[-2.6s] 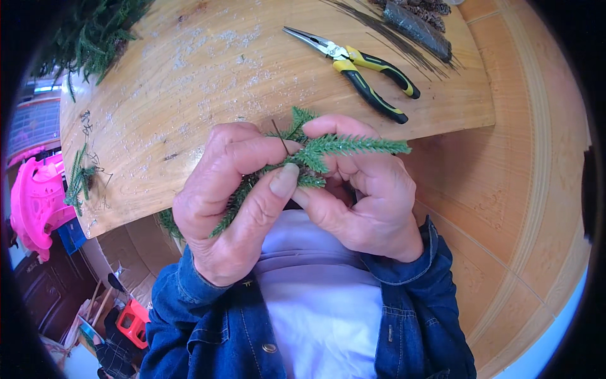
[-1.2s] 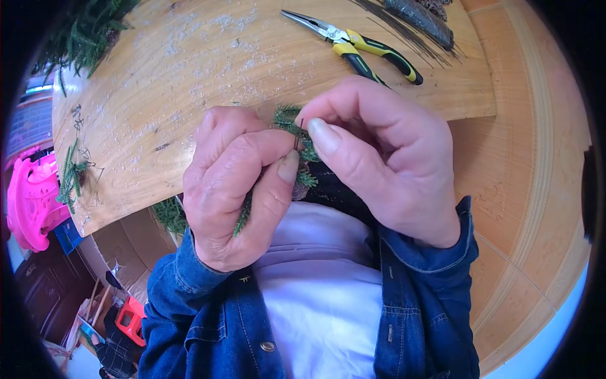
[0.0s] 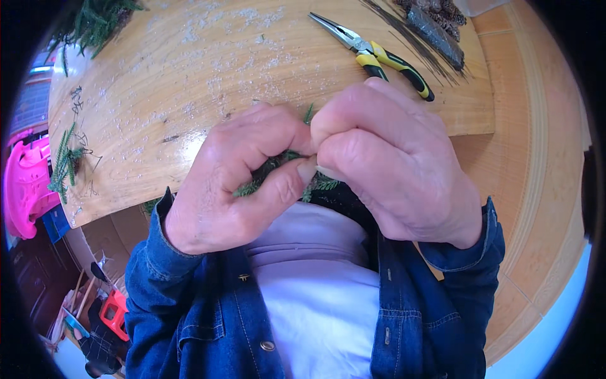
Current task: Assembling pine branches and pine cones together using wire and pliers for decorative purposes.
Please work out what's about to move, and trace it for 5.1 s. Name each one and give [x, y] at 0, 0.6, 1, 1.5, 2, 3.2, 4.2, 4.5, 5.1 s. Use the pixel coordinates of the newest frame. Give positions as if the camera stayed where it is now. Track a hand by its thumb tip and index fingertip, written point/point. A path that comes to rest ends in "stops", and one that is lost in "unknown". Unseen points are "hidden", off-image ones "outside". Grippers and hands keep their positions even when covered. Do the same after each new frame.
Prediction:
green pine sprig ornament with wired cone: [295, 171] [286, 189] [281, 185] [281, 194] [288, 217] [292, 199] [295, 187] [289, 172] [295, 166]
left hand: [310, 179]/[309, 156] [283, 189]/[287, 176] [281, 183]/[282, 166] [266, 186]/[273, 170] [293, 212]/[301, 199] [305, 199]/[293, 181] [292, 176]/[300, 171] [282, 159]/[289, 152] [284, 172]/[303, 141]
right hand: [330, 161]/[342, 157] [309, 177]/[324, 165] [301, 171]/[328, 160] [350, 126]/[356, 128] [338, 205]/[354, 190] [334, 192]/[363, 183] [340, 169]/[342, 142] [362, 152]/[361, 112] [328, 136]/[320, 139]

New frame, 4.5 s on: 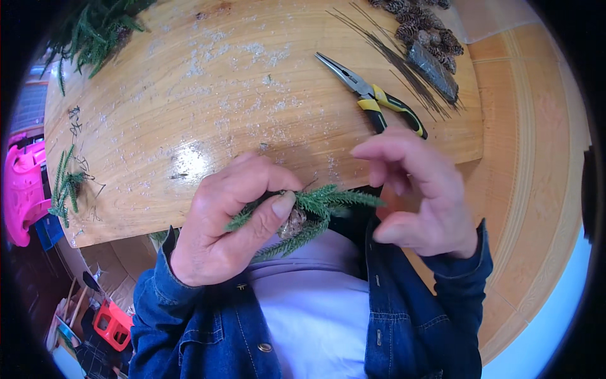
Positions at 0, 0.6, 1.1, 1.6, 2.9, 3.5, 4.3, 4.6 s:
green pine sprig ornament with wired cone: [295, 218] [300, 212] [269, 204] [266, 208] [271, 218] [280, 196] [266, 217] [264, 223]
yellow and black needle-nose pliers: [373, 98] [373, 98] [372, 96] [384, 100] [370, 199] [370, 187] [364, 190] [384, 196]
left hand: [289, 206]/[295, 199] [290, 217]/[308, 190] [258, 187]/[273, 160] [260, 189]/[271, 167] [257, 194]/[270, 179] [274, 180]/[274, 169] [261, 167]/[267, 166] [258, 180]/[264, 171]
right hand: [361, 205]/[362, 167] [330, 186]/[322, 185] [392, 144]/[400, 113] [407, 137]/[403, 116] [396, 235]/[380, 214] [398, 229]/[384, 208] [394, 212]/[385, 192] [393, 227]/[385, 211]

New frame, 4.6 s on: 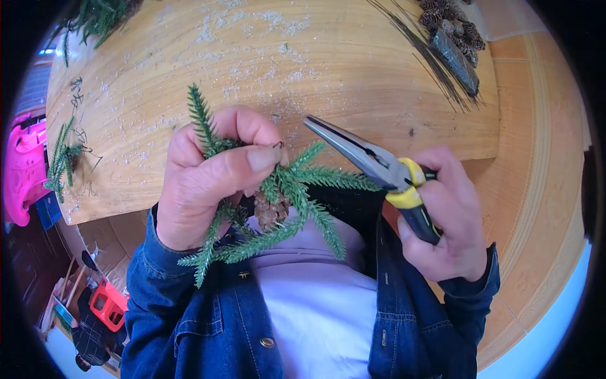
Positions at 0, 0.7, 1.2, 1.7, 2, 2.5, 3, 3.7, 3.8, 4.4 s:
green pine sprig ornament with wired cone: [272, 201] [279, 216] [283, 209] [283, 215] [278, 203] [257, 226] [248, 238] [238, 246] [234, 246] [69, 156]
yellow and black needle-nose pliers: [403, 182] [379, 201] [391, 216] [383, 213] [380, 201] [390, 214] [373, 222] [360, 210] [359, 209] [342, 173]
left hand: [268, 152]/[275, 143] [276, 183]/[281, 169] [267, 200]/[274, 181] [266, 202]/[271, 186] [263, 194]/[263, 177] [242, 203]/[251, 184] [242, 217]/[252, 202] [235, 217]/[246, 203] [232, 219]/[241, 204] [52, 164]/[42, 141]
right hand: [408, 217]/[403, 199] [403, 235]/[404, 216] [407, 277]/[392, 233] [405, 247]/[391, 232] [397, 244]/[386, 227] [409, 258]/[399, 231] [401, 255]/[391, 235] [384, 240]/[379, 226] [383, 241]/[376, 226] [368, 223]/[366, 196]

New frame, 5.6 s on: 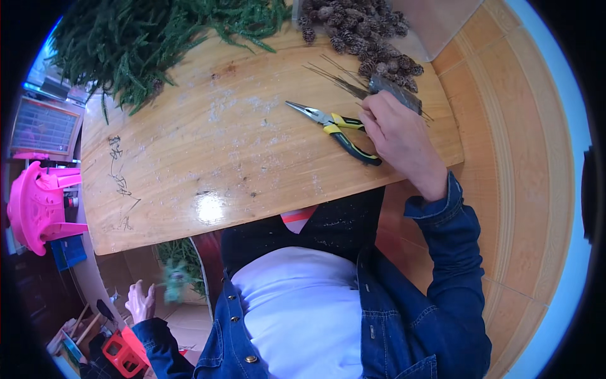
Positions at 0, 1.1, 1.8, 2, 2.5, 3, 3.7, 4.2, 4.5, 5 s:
thin brown wire piece: hidden [347, 82] [321, 108] [344, 113] [342, 107] [340, 159] [331, 114] [322, 74] [323, 83] [315, 104]
left hand: [141, 286]/[136, 283] [329, 67]/[326, 65] [295, 101]/[291, 102] [279, 117]/[276, 117] unknown
right hand: [365, 116]/[372, 111] [383, 110]/[387, 113] [353, 129]/[352, 117] [369, 129]/[362, 119] [361, 143]/[346, 137] [361, 188]/[343, 180] [375, 169]/[366, 147] [311, 130]/[320, 78] [315, 101]/[318, 61] [323, 153]/[320, 133]

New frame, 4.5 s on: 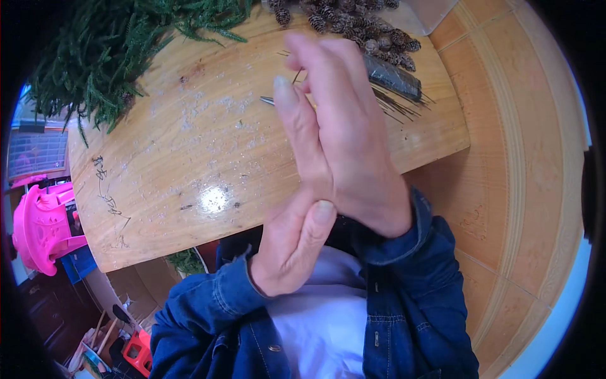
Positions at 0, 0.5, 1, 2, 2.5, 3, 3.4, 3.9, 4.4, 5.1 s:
thin brown wire piece: [297, 75] [295, 98] [295, 98] [295, 98] [288, 93] [283, 87] [291, 109] [310, 160] [292, 211] [302, 213]
small brown pine cone: hidden hidden hidden hidden hidden hidden [262, 42] [246, 186] [281, 202] [286, 209]
left hand: [321, 209]/[327, 174] [254, 177]/[296, 166] [336, 234]/[350, 158] [286, 33]/[266, 39] [293, 0]/outside [303, 3]/outside [268, 52]/[267, 45] [262, 203]/[262, 167] [294, 228]/[283, 181] [289, 221]/[284, 184]
right hand: [289, 99]/[284, 51] [311, 149]/[307, 126] [291, 285]/[221, 209] [340, 95]/[352, 92] [297, 116]/[311, 111] [305, 111]/[307, 108] [313, 95]/[315, 89] [328, 168]/[328, 162] [313, 219]/[315, 211] [315, 219]/[316, 213]

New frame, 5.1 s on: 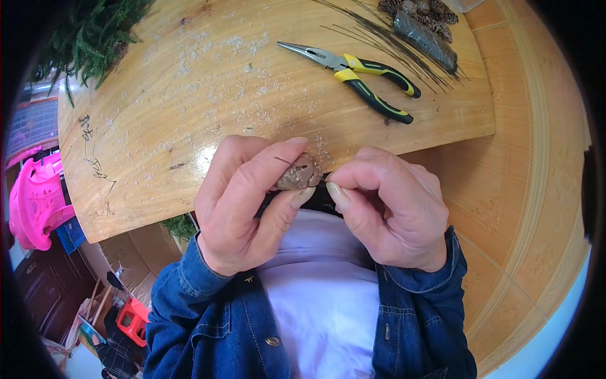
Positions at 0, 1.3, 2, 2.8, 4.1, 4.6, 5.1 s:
thin brown wire piece: [322, 180] [322, 165] [343, 194] [364, 219] [348, 212] [336, 195] [344, 206]
small brown pine cone: [298, 172] [305, 151] [320, 184] [339, 208] [340, 193] [321, 171] [324, 187]
left hand: [300, 189]/[299, 141] [290, 137]/[312, 128] [304, 161]/[336, 170] [350, 221]/[355, 196] [333, 197]/[343, 177] [321, 179]/[323, 161] [330, 203]/[333, 171]
right hand: [335, 189]/[338, 181] [338, 190]/[340, 179] [367, 214]/[365, 202] [369, 202]/[380, 192] [357, 159]/[357, 167] [347, 215]/[370, 219] [354, 224]/[379, 233]

